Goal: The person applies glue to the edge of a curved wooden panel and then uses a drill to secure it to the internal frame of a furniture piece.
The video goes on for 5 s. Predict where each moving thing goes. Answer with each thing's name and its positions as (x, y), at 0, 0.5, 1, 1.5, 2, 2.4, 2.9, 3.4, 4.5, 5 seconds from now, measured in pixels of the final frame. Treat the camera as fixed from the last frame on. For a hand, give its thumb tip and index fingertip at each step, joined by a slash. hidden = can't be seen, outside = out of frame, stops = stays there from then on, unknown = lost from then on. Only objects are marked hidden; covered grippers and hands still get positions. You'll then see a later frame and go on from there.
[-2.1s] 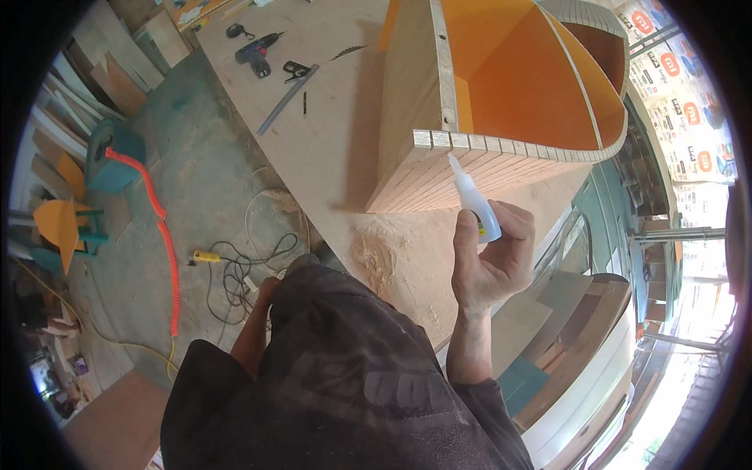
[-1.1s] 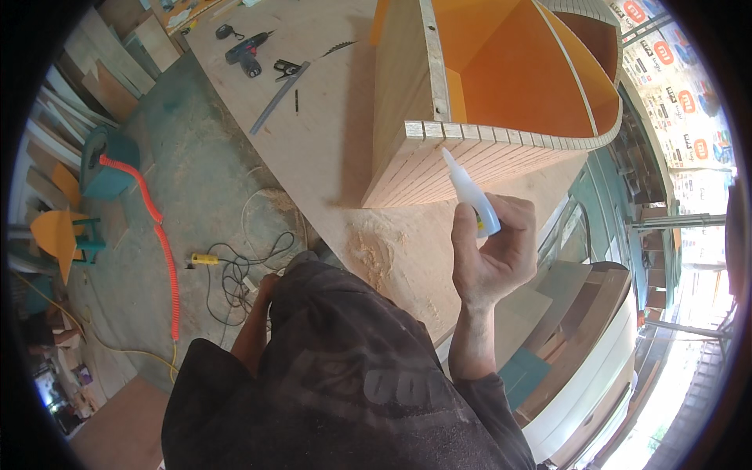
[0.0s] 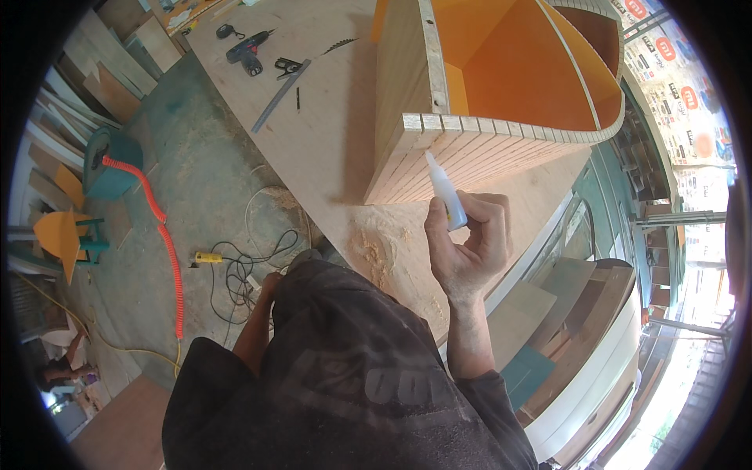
small white glue bottle: (445, 193) (431, 200) (434, 200) (436, 208) (419, 201) (418, 199) (420, 199) (420, 200) (409, 207) (412, 206)
left hand: (288, 281)/(281, 283) (288, 281)/(281, 282) (287, 282)/(283, 284) (293, 227)/(290, 227) (379, 181)/(372, 171) stops
right hand: (436, 206)/(454, 202) (422, 210)/(439, 211) (427, 206)/(441, 211) (427, 215)/(444, 218) (410, 207)/(425, 214) (410, 205)/(425, 215) (413, 202)/(429, 212) (414, 203)/(429, 213) (403, 209)/(417, 217) (406, 209)/(419, 217)

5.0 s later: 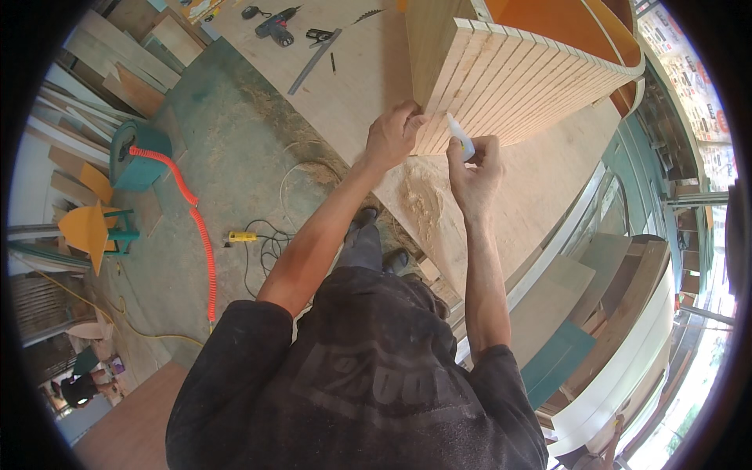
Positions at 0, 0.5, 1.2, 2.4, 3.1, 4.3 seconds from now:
small white glue bottle: (461, 137) (466, 129) (458, 147) (446, 153) (445, 151) (442, 158)
right hand: (455, 139)/(468, 149) (460, 133)/(474, 143) (453, 152)/(465, 157) (442, 159)/(452, 168) (441, 155)/(451, 164) (440, 161)/(449, 170)

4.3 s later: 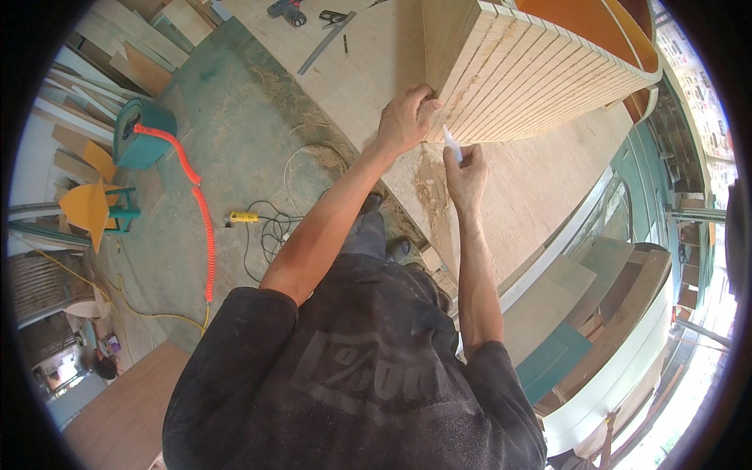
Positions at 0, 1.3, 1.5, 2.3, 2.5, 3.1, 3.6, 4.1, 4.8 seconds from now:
small white glue bottle: (452, 146) (445, 153) (444, 153) (444, 157) (441, 157) (443, 156) (442, 157) (447, 166) (526, 213)
left hand: (443, 100)/(430, 98) (444, 99)/(429, 98) (443, 99)/(429, 99) (444, 100)/(430, 97) (443, 99)/(430, 98) (443, 99)/(429, 98) (444, 99)/(429, 98) (441, 98)/(428, 98) (429, 110)/(426, 102)
right hand: (451, 149)/(459, 159) (444, 159)/(451, 166) (443, 158)/(450, 165) (443, 160)/(450, 168) (439, 161)/(446, 169) (440, 158)/(446, 166) (438, 159)/(446, 166) (446, 170)/(450, 172) (522, 210)/(525, 211)

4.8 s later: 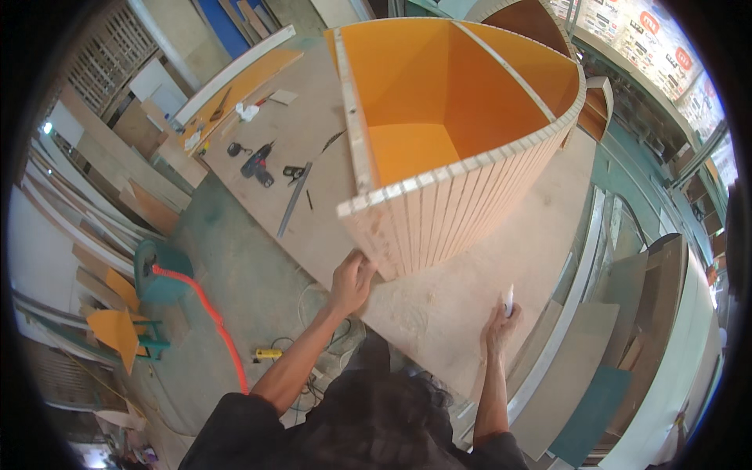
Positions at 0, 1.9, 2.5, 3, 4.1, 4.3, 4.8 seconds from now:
small white glue bottle: (509, 304) (521, 303) (509, 310) (493, 317) stops
left hand: (375, 263)/(373, 255) (370, 289)/(368, 278) (380, 266)/(378, 255) (374, 261)/(373, 257) (367, 255)/(364, 247) stops
right hand: (503, 304)/(509, 302) (516, 297)/(520, 294) (500, 304)/(504, 306) (488, 318)/(494, 314) stops

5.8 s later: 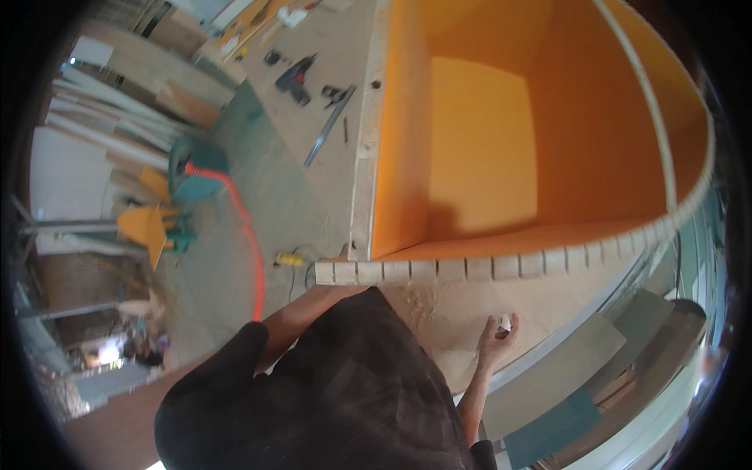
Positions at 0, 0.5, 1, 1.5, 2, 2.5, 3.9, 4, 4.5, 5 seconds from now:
boat-shaped wooden shelf with orange interior: (517, 141) (517, 141) (517, 141) (517, 141) (498, 212) (537, 184) (545, 104) (546, 101) (550, 103) (555, 96)
left hand: (381, 269)/(379, 250) (366, 293)/(366, 271) (365, 289)/(367, 265) (342, 42)/(360, 37) (393, 85)/(398, 52) (424, 55)/(436, 52) (368, 263)/(388, 215) (369, 262)/(389, 216) (369, 269)/(394, 221) (375, 278)/(384, 238)
right hand: (493, 318)/(513, 315) (487, 339)/(502, 328) (472, 338)/(486, 326) (457, 335)/(471, 323) (443, 327)/(455, 313) (424, 286)/(432, 264) (437, 348)/(435, 348) (432, 348)/(430, 348) (425, 342)/(424, 343) (401, 330)/(403, 332)

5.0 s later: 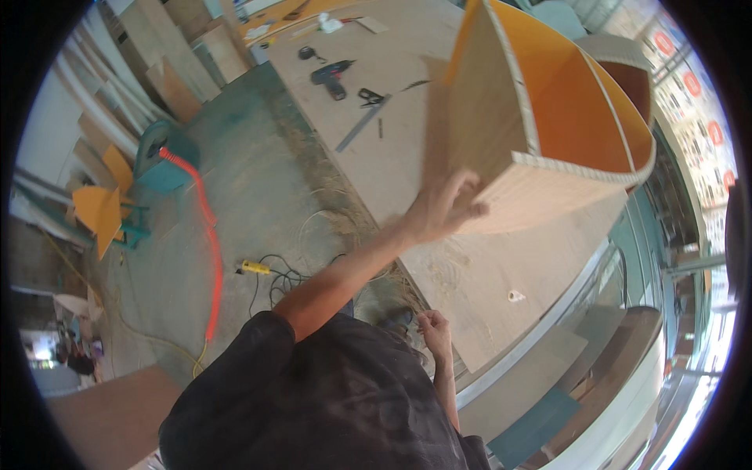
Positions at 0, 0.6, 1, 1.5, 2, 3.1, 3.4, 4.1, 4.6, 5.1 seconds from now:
blue and red cordless drill: (330, 76) (330, 76) (330, 76) (330, 76) (330, 76) (488, 279) (520, 279) (484, 247) (489, 249) (499, 252)
left hand: (486, 203)/(471, 187) (288, 273)/(281, 271) (272, 254)/(268, 257) (268, 231)/(268, 242) (257, 229)/(257, 238) (355, 203)/(359, 212) (451, 74)/(447, 82) (506, 75)/(494, 71) (506, 74)/(490, 65) (513, 78)/(496, 72)
right hand: (420, 314)/(420, 318) (368, 263)/(370, 264) (312, 134)/(315, 131) (249, 111)/(252, 107) (253, 105)/(259, 100) (451, 287)/(462, 264) (510, 295)/(521, 283) (498, 268)/(543, 239) (502, 264)/(549, 237) (505, 264)/(549, 235)

